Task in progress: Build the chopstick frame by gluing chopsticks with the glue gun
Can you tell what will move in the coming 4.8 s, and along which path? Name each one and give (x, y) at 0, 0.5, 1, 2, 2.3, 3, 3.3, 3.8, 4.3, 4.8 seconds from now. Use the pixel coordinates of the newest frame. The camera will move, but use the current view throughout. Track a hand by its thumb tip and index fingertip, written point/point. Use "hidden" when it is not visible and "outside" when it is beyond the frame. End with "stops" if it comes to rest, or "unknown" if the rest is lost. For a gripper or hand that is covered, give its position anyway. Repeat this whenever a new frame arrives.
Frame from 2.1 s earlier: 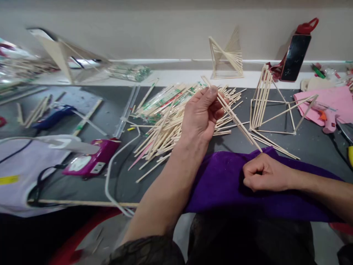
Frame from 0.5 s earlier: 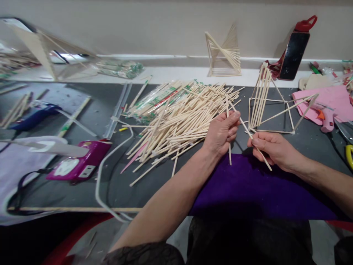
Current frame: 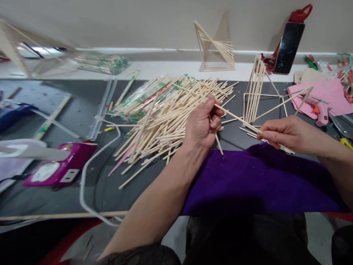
wooden chopstick: (254, 129) (269, 140) hidden hidden hidden hidden hidden hidden hidden hidden
wooden chopstick: (216, 132) (225, 109) (252, 132) hidden hidden (247, 125) (250, 126) (252, 129) (254, 129) (237, 146)
left hand: (217, 89)/(219, 105) (239, 108)/(245, 116) (258, 134)/(262, 138) (254, 135)/(255, 134) (250, 139)/(252, 141) (248, 126)/(250, 125) (249, 129)/(252, 128) (256, 132)/(253, 134) (258, 133)/(255, 135) (257, 126)/(258, 133)
right hand: (261, 135)/(269, 147) (270, 132)/(273, 135) (265, 121)/(260, 123) (272, 131)/(268, 135) (269, 137)/(270, 146) (261, 121)/(261, 124) (262, 123)/(260, 124) (264, 125)/(261, 128) (267, 126)/(266, 127) (265, 123)/(264, 125)

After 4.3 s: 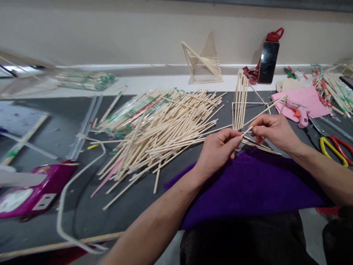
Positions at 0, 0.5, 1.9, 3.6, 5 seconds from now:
wooden chopstick: (241, 135) (226, 152) (229, 145) (230, 116) (236, 162)
left hand: (244, 138)/(243, 140) (242, 132)/(244, 138) (245, 132)/(240, 138) (210, 112)/(205, 111) (247, 138)/(241, 148)
right hand: (252, 131)/(251, 133) (250, 129)/(249, 131) (289, 78)/(288, 79) (263, 123)/(262, 127) (237, 132)/(236, 136)

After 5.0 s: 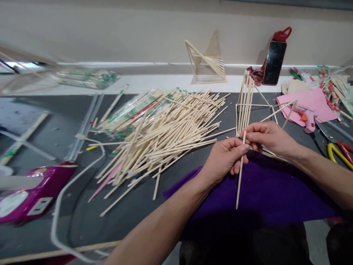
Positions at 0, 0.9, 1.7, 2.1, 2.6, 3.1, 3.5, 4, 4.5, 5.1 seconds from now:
wooden chopstick: (241, 169) (240, 177) (236, 180) (235, 171) (237, 173) (241, 170) (239, 166) (259, 144) (270, 128) (259, 104)
left hand: (253, 145)/(247, 155) (253, 146)/(249, 154) (249, 145)/(250, 153) (241, 136)/(244, 143) (245, 138)/(248, 147) (245, 137)/(247, 143) (243, 135)/(243, 142) (258, 159)/(260, 165) (258, 165)/(258, 165) (258, 160)/(254, 162)
right hand: (243, 138)/(241, 142) (247, 140)/(246, 145) (247, 138)/(246, 143) (269, 127)/(270, 138) (294, 76)/(289, 77) unknown

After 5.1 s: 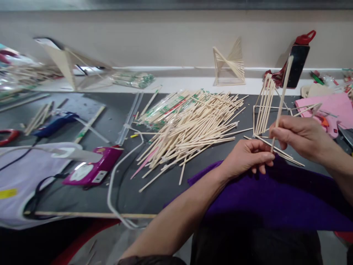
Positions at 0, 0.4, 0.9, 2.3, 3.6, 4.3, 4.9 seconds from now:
wooden chopstick: (282, 105) (271, 138) hidden hidden hidden hidden hidden
glued-together chopsticks: hidden hidden (203, 112) (186, 106) (188, 79) (211, 67) (207, 77)
glue-tipped wooden chopstick: hidden hidden hidden (208, 138) (227, 116) (236, 148) (247, 169)
left hand: (276, 158)/(272, 160) (282, 178)/(281, 178) (283, 177)/(284, 178) (261, 137)/(258, 143) (207, 101)/(224, 103) (197, 100)/(205, 100) (168, 95)/(171, 86)
right hand: (271, 130)/(277, 144) (278, 145)/(284, 147) (232, 127)/(232, 131) (221, 113)/(224, 120) (237, 99)/(239, 111) (263, 114)/(259, 120) (252, 133)/(250, 137)

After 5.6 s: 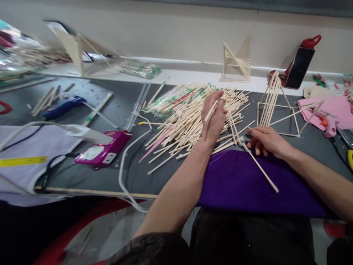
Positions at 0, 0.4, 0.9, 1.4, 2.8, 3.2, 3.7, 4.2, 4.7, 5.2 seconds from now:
glued-together chopsticks: (226, 116) (226, 118) (224, 121) (223, 117) (223, 108) stops
glue-tipped wooden chopstick: (260, 168) (264, 162) (277, 150) (264, 140) (260, 124) (261, 124) (258, 121) (260, 126) (258, 125) (260, 130)
left hand: (224, 100)/(225, 93) (224, 100)/(226, 93) (228, 108)/(230, 104) (221, 112)/(227, 108) (241, 127)/(239, 127) (240, 128)/(239, 130) (255, 127)/(257, 127) (259, 132)/(259, 135) (257, 129)/(257, 132) (260, 133)/(259, 138)
right hand: (250, 133)/(247, 138) (250, 155)/(254, 156) (257, 146)/(263, 150) (254, 127)/(255, 132) (259, 122)/(259, 124) (261, 119)/(261, 121) (264, 115)/(264, 108) (263, 119)/(257, 120) (267, 119)/(259, 122) (267, 125)/(265, 125)

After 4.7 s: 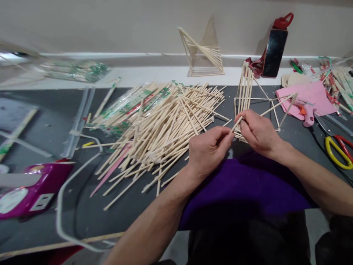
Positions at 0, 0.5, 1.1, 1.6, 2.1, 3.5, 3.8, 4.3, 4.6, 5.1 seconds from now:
glue-tipped wooden chopstick: (233, 129) (237, 134) (221, 151) (224, 153) (223, 153) (210, 132) (208, 130) (214, 113) (213, 114) (209, 113)
left hand: (232, 134)/(234, 136) (236, 139)/(237, 143) (235, 132)/(236, 143) (238, 131)/(240, 141) (238, 132)/(238, 141) (204, 110)/(202, 115) (205, 109)/(202, 115) (233, 133)/(225, 138) (234, 134)/(226, 137) (231, 130)/(221, 134)
right hand: (242, 122)/(235, 125) (244, 127)/(243, 126) (243, 125)/(241, 128) (237, 116)/(236, 123) (234, 123)/(228, 123) (224, 141)/(227, 149) (224, 153)/(226, 154) (232, 142)/(233, 148) (230, 141)/(234, 147) (228, 140)/(230, 147)

